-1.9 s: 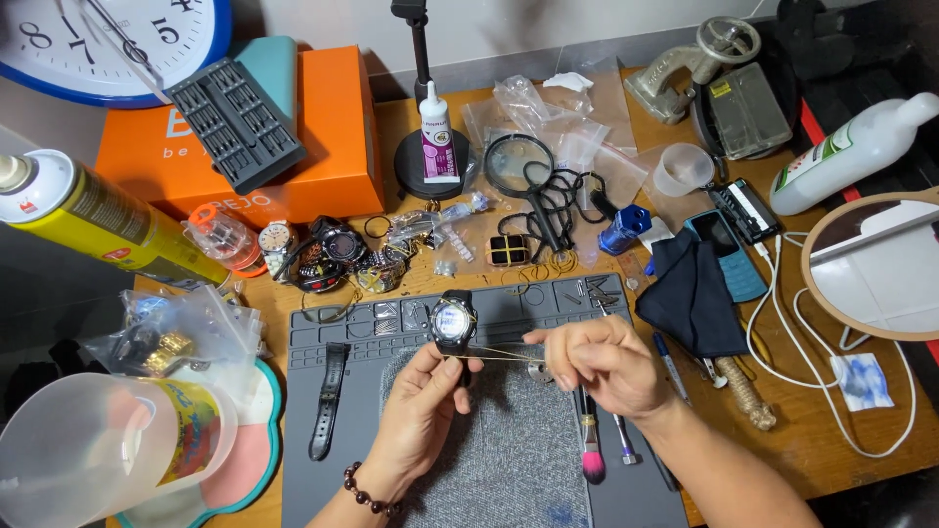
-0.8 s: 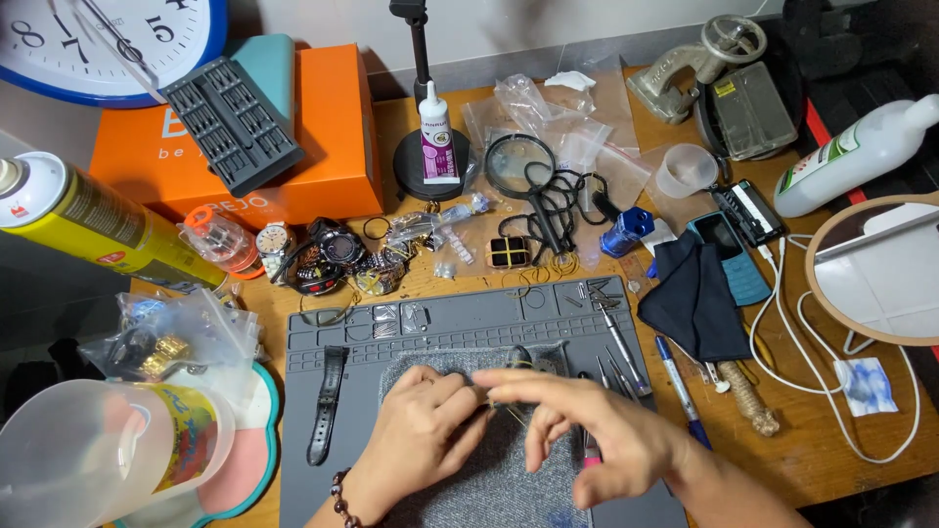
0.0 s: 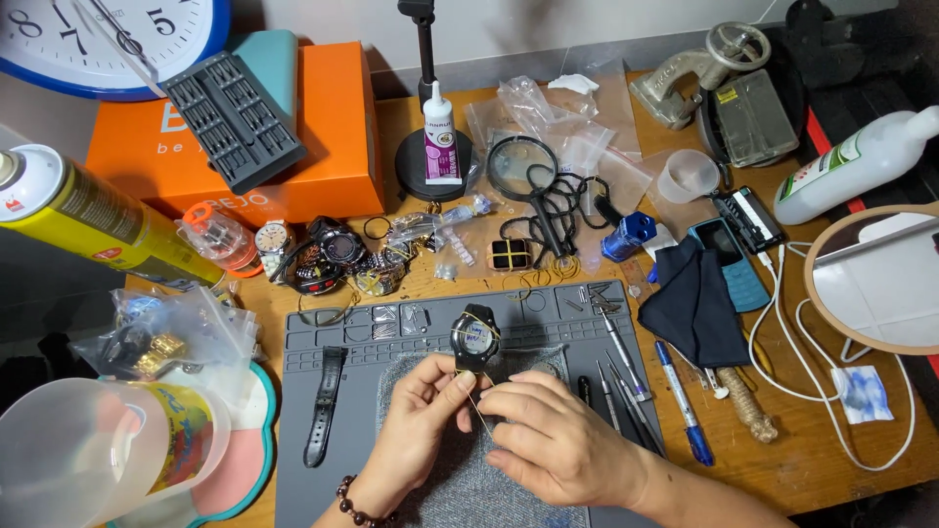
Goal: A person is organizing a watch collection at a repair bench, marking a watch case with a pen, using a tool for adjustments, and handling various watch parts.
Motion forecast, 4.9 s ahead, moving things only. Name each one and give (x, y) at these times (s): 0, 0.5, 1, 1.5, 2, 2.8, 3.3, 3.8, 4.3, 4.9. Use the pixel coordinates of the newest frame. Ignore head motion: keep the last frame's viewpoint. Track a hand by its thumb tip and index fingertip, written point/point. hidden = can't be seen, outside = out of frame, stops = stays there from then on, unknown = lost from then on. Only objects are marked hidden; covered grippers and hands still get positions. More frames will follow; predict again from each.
black digital wristwatch: (474, 337) (455, 330) (450, 340) (507, 391) (476, 391) (484, 353) (443, 324) (451, 339) (451, 331) (511, 396)
yellow rubber band: (475, 402) (494, 371) (492, 357) (513, 388) (497, 414) (483, 377) (460, 371) (472, 384) (469, 385) (518, 399)
left hand: (471, 377)/(469, 383) (459, 369)/(459, 372) (456, 381)/(467, 368) (487, 420)/(500, 414) (441, 416)/(441, 418) (468, 383)/(446, 394) (440, 364)/(432, 375) (455, 381)/(468, 366) (451, 370)/(458, 367) (462, 384)/(512, 375)
right hand: (490, 458)/(500, 442) (628, 354)/(570, 381) (659, 291)/(554, 288) (633, 311)/(518, 297) (654, 313)/(528, 289) (592, 422)/(505, 352) (492, 465)/(486, 431) (538, 437)/(491, 423) (514, 450)/(515, 441) (535, 397)/(553, 406)

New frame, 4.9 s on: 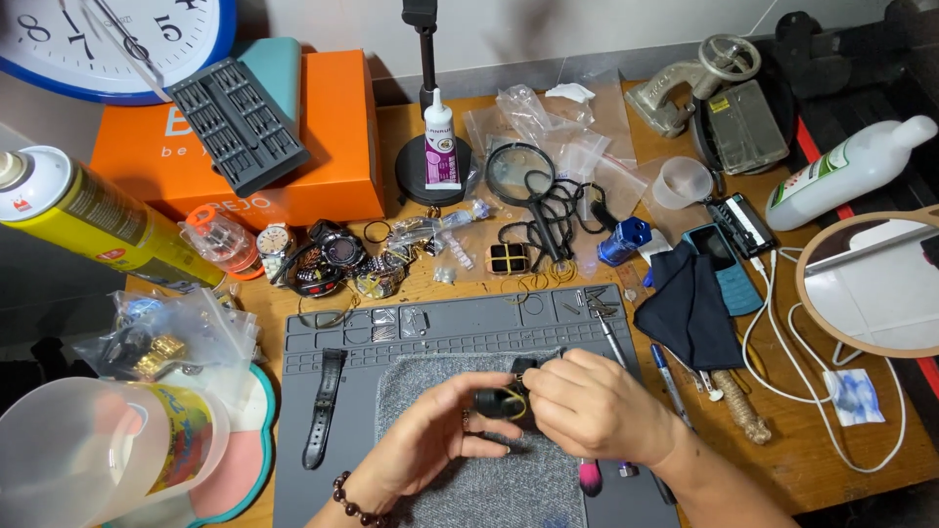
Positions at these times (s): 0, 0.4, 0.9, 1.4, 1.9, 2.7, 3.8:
black digital wristwatch: (508, 399) (474, 390) (474, 383) (464, 394) (457, 413) (500, 409) (476, 379)
yellow rubber band: (515, 402) (482, 377) (482, 396) (481, 400) (455, 411) hidden (477, 372)
left hand: (459, 386)/(509, 379) (472, 385)/(472, 385) (478, 394)/(480, 376) (471, 407)/(471, 380) (465, 381)/(469, 391) (493, 418)/(492, 401) (475, 388)/(480, 363)
right hand: (532, 400)/(549, 408) (510, 398)/(496, 389) (502, 434)/(499, 440) (513, 398)/(504, 368) (513, 392)/(475, 381) (513, 425)/(496, 381) (512, 376)/(497, 368)

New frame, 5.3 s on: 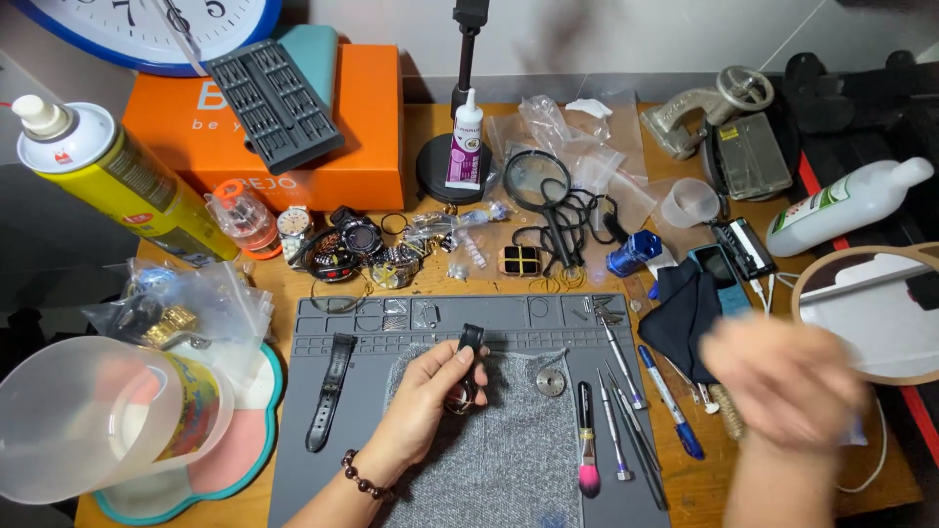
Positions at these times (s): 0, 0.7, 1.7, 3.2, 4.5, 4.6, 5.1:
black digital wristwatch: (465, 375) (472, 387) (524, 401) (497, 399) (507, 385) (506, 386) (478, 380)
yellow rubber band: hidden (565, 271) (514, 395) (525, 386) (501, 400) (499, 401) (502, 382)
left hand: (471, 351)/(485, 361) (468, 341)/(501, 364) (513, 412)/(505, 412) (501, 394)/(510, 401) (500, 403)/(498, 385) (497, 393)/(499, 377) (478, 379)/(488, 389)
right hand: (781, 371)/(790, 357) (575, 270)/(575, 267) (527, 419)/(514, 391) (542, 429)/(543, 413) (504, 462)/(493, 423) (503, 450)/(503, 434) (519, 413)/(522, 394)

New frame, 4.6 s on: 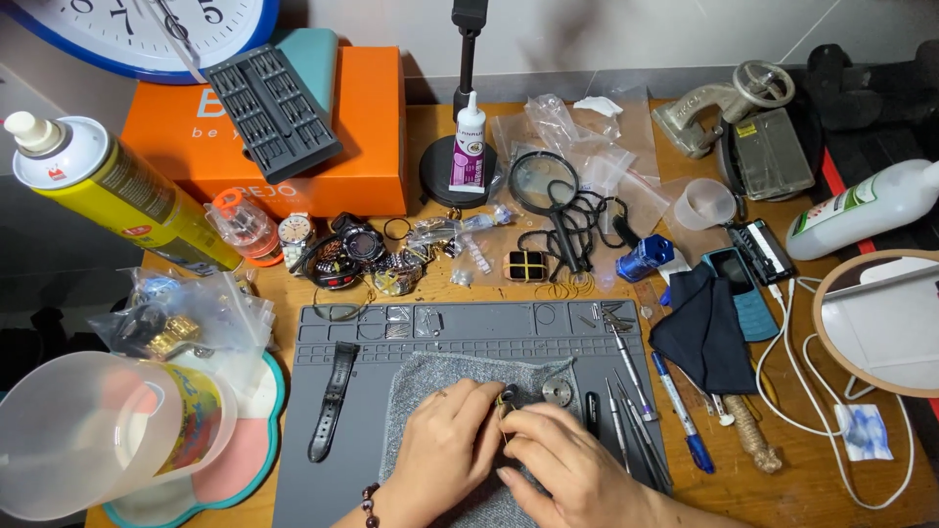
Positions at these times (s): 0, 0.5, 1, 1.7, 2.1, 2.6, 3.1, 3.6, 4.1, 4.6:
black digital wristwatch: (509, 400) (480, 395) (499, 422) (497, 400) (496, 390) (500, 402) (481, 401) (523, 411) (470, 385) (532, 395)
yellow rubber band: (502, 417) (504, 398) (524, 422) (516, 403) (512, 394) (517, 409) (512, 388) (530, 410) (470, 356) hidden
left hand: (500, 407)/(502, 391) (480, 394)/(491, 404) (499, 421)/(518, 418) (510, 420)/(513, 403) (492, 392)/(502, 401) (499, 395)/(510, 399) (476, 397)/(494, 387) (508, 420)/(506, 411) (471, 367)/(483, 359) (499, 388)/(496, 391)
right hand: (504, 469)/(505, 451) (521, 430)/(525, 410) (599, 399)/(610, 446) (531, 454)/(508, 422) (534, 421)/(522, 407) (524, 442)/(525, 437) (662, 341)/(570, 352) (635, 436)/(541, 365) (537, 444)/(544, 396) (548, 389)/(532, 365)

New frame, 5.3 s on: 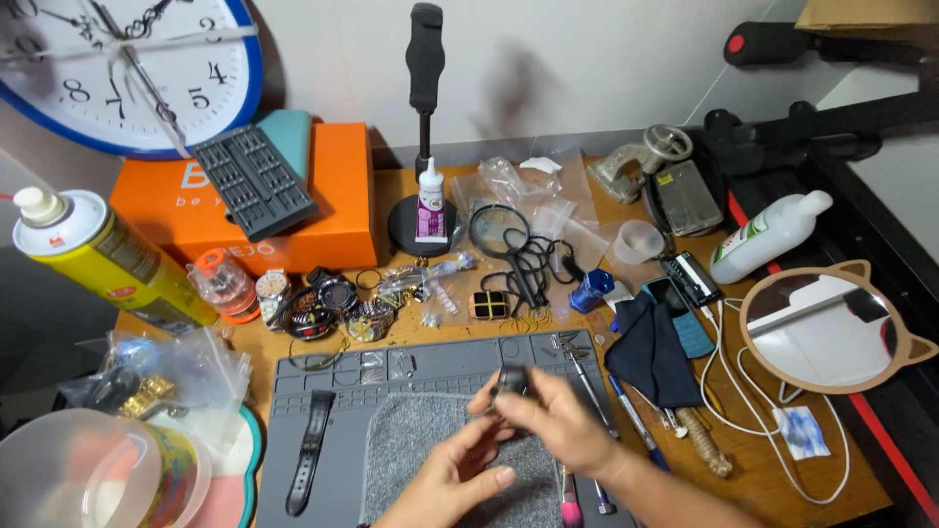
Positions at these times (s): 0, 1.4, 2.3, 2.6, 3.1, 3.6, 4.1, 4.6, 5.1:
black digital wristwatch: (509, 389) (648, 311) (620, 351) (624, 351) (644, 339) (544, 411) (556, 404) outside outside
yellow rubber band: hidden (651, 315) (621, 348) (626, 347) (589, 382) (546, 422) (553, 411) hidden hidden
clear plastic zip bag: (528, 195) (526, 366) (509, 394) (507, 393) (513, 386) (502, 506) (478, 524) outside outside
left hand: (510, 473)/(505, 409) (438, 393)/(478, 388) (437, 396)/(434, 372) (429, 391)/(439, 395) (443, 418)/(446, 385) (482, 461)/(485, 433) (491, 469)/(460, 470) outside/(550, 513) outside
right hand: (500, 398)/(482, 396) (610, 344)/(612, 319) (581, 369)/(591, 344) (585, 367)/(598, 341) (612, 345)/(615, 334) (520, 447)/(519, 430) (564, 448)/(524, 403) outside outside

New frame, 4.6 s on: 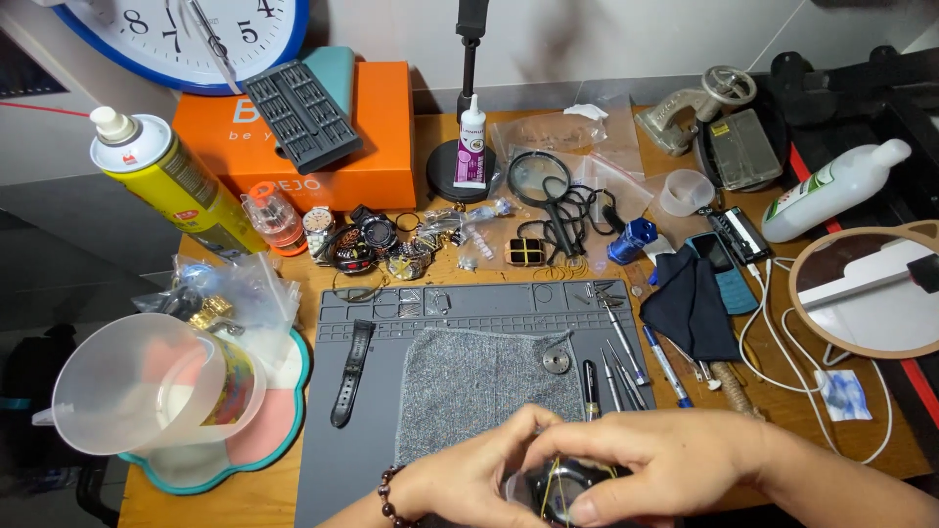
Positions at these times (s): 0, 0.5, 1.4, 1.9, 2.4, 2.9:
black digital wristwatch: (566, 490) (590, 523) (526, 507) (521, 478) (552, 445) (534, 405)
yellow rubber band: hidden hidden hidden hidden (559, 436) (564, 414)
clear plastic zip bag: (518, 491) (526, 523) (506, 506) (522, 466) (576, 417) (578, 422)
left hand: (541, 517)/(567, 443) outside (537, 527)/(586, 470) (526, 523)/(565, 419) (554, 487)/(584, 459) (515, 420)/(510, 387)
right hand: (580, 510)/(529, 483) outside (535, 510)/(519, 498) (544, 469)/(554, 463) (585, 357)/(578, 360) (596, 395)/(582, 317)

